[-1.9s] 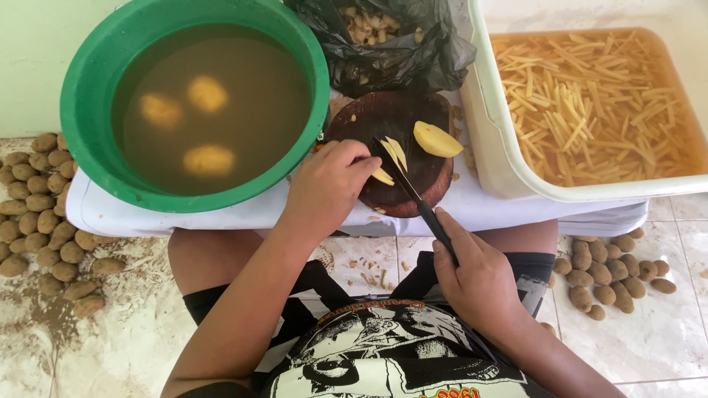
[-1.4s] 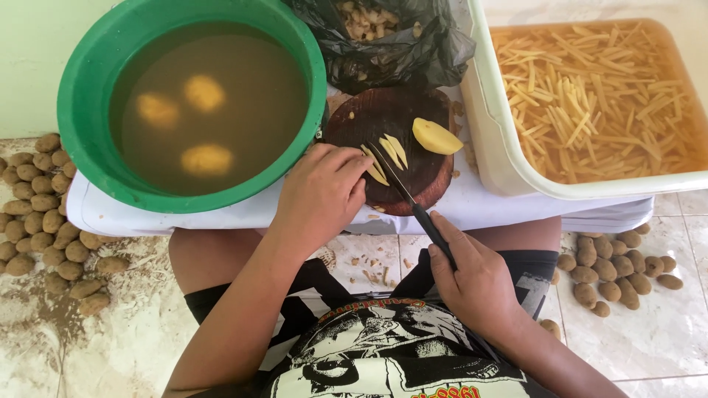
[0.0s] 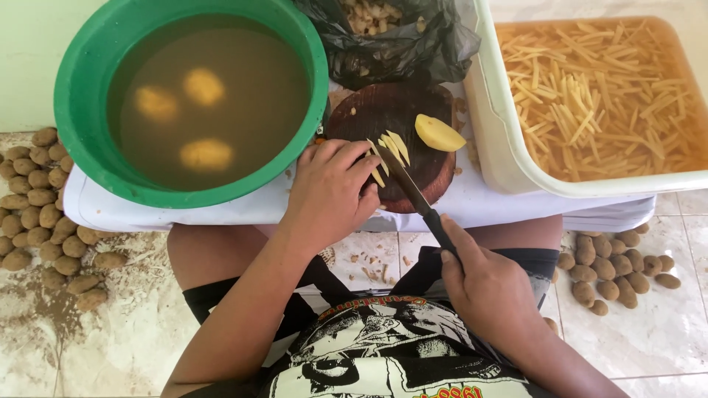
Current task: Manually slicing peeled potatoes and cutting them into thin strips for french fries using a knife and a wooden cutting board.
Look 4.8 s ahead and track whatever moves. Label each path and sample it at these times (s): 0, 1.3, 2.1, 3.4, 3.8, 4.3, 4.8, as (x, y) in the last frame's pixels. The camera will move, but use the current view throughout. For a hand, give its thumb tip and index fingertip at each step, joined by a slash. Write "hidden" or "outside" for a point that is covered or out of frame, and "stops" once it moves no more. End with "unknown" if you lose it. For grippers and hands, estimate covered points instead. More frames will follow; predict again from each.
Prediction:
black-handled kitchen knife: (420, 203) (401, 203) (414, 205) (439, 188) (436, 185) (433, 186) (445, 201)
left hand: (366, 184)/(377, 161) (375, 177)/(368, 170) (378, 180)/(369, 169) (387, 152)/(388, 146) (387, 153)/(389, 148) (385, 154)/(390, 147) (383, 154)/(393, 142)
right hand: (448, 259)/(448, 217) (424, 251)/(421, 218) (440, 258)/(442, 215) (468, 235)/(463, 203) (464, 230)/(458, 198) (465, 234)/(461, 206) (480, 259)/(480, 220)

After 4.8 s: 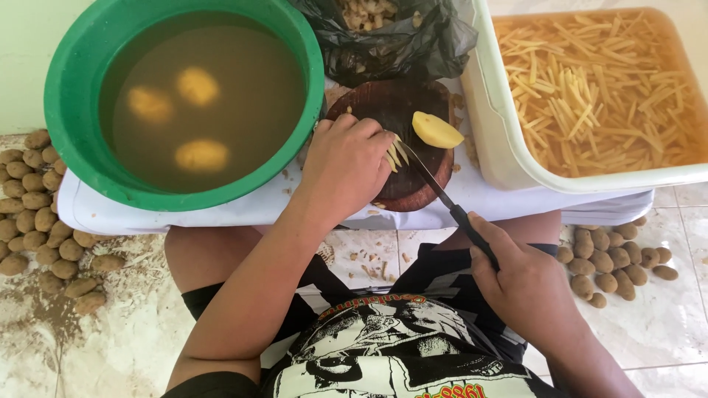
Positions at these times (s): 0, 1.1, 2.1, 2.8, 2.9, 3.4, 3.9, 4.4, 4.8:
black-handled kitchen knife: (444, 198) (435, 196) (436, 185) (434, 178) (433, 178) (419, 190) (420, 185) (661, 122) (675, 131)
small bunch of potato strips: (395, 154) (393, 150) (379, 150) (382, 150) (383, 150) (383, 149) (383, 144) (646, 40) hidden
left hand: (380, 152)/(390, 139) (382, 172)/(393, 161) (366, 176)/(369, 157) (369, 162)/(369, 150) (370, 162)/(369, 148) (375, 160)/(372, 148) (380, 155)/(376, 147) (396, 159)/(399, 144) (413, 157)/(414, 137)
right hand: (479, 255)/(479, 217) (483, 242)/(462, 219) (468, 231)/(465, 208) (472, 220)/(458, 198) (473, 220)/(456, 199) (459, 230)/(440, 209) (464, 226)/(440, 202) (660, 216)/(687, 171) (678, 205)/(699, 165)

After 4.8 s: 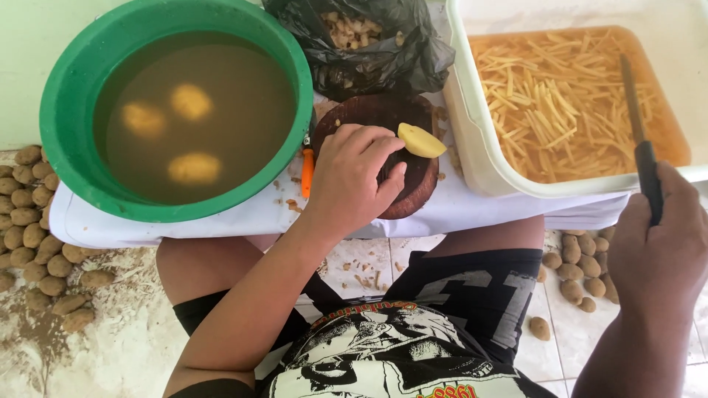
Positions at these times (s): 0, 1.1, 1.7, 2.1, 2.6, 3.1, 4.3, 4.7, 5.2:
black-handled kitchen knife: (639, 137) (373, 124) (373, 114) (374, 111) (378, 115) (379, 118) (386, 123) stops
large heap of potato strips: (555, 105) (529, 90) (536, 109) (550, 101) (564, 99) (566, 101) (589, 106) (591, 105) (560, 107)
left hand: (400, 166)/(400, 147) (383, 154)/(396, 146) (381, 149)/(393, 143) (384, 148)/(394, 142) (386, 148)/(397, 142) (387, 152)/(398, 145) (395, 159)/(403, 151) stops
right hand: (647, 205)/(663, 168) (521, 134)/(522, 68) (580, 85)/(562, 55) (539, 152)/(531, 77) (576, 102)/(583, 98) (495, 161)/(470, 108) (605, 59)/(588, 63) (625, 52)/(620, 55) (546, 117)/(528, 87)

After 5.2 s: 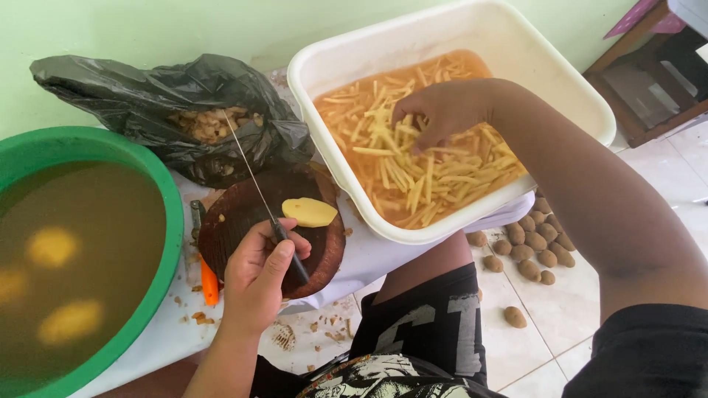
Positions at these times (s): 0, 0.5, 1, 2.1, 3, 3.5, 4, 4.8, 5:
black-handled kitchen knife: (265, 206) (266, 206) (265, 205) (253, 172) (363, 159) (329, 238) (314, 264) (319, 249) (317, 250)
peeled potato half: (310, 212) (310, 212) (310, 212) (310, 212) (301, 220) (279, 247) (290, 243) (283, 236) (285, 235)
left hand: (285, 243)/(295, 227) (284, 242)/(294, 225) (286, 244)/(295, 228) (278, 213)/(299, 189) (305, 241)/(298, 206) (269, 244)/(280, 234) (288, 252)/(298, 232) (292, 251)/(280, 229) (293, 249)/(283, 227)
right hand: (414, 153)/(395, 127) (497, 86)/(481, 90) (458, 141)/(471, 138) (395, 160)/(396, 104) (406, 223)/(404, 176) (362, 281)/(351, 243) (350, 299)/(334, 261) (355, 293)/(337, 258) (356, 298)/(334, 258)

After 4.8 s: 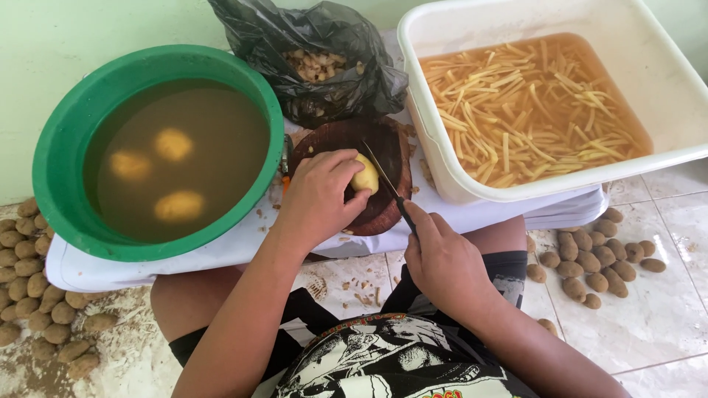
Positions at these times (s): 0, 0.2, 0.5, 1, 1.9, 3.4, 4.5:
black-handled kitchen knife: (394, 192) (394, 191) (392, 192) (390, 200) (391, 198) (389, 209) (379, 196)
right hand: (418, 238)/(408, 204) (420, 242)/(407, 201) (417, 241)/(403, 204) (413, 249)/(397, 213) (415, 247)/(402, 210) (416, 270)/(404, 224) (401, 248)/(387, 208)

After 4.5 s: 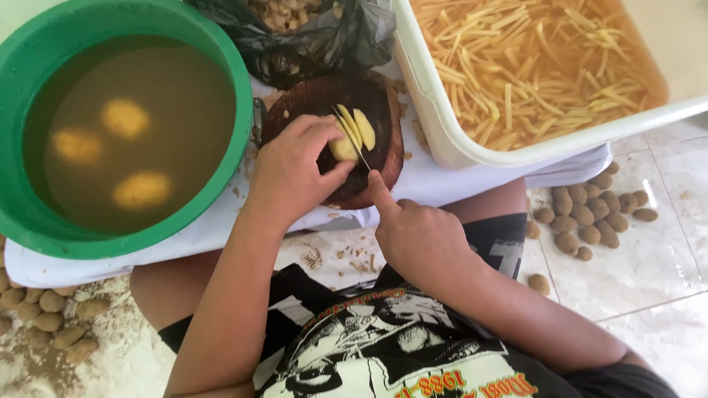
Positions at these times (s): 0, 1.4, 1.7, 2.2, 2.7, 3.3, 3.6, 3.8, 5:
black-handled kitchen knife: (366, 165) (374, 173) (364, 169) (375, 189) (370, 168) (359, 168) (363, 177) (374, 192) (360, 175)
left hand: (353, 163)/(339, 140) (345, 164)/(336, 139) (349, 162)/(337, 141) (346, 163)/(336, 142) (342, 163)/(335, 141) (338, 160)/(336, 137) stops
right hand: (392, 221)/(375, 179) (399, 230)/(390, 184) (390, 226)/(372, 182) (409, 255)/(395, 202) (393, 226)/(385, 178) (384, 227)/(370, 177) (392, 241)/(377, 191) (404, 256)/(394, 204) (390, 239)/(376, 186)

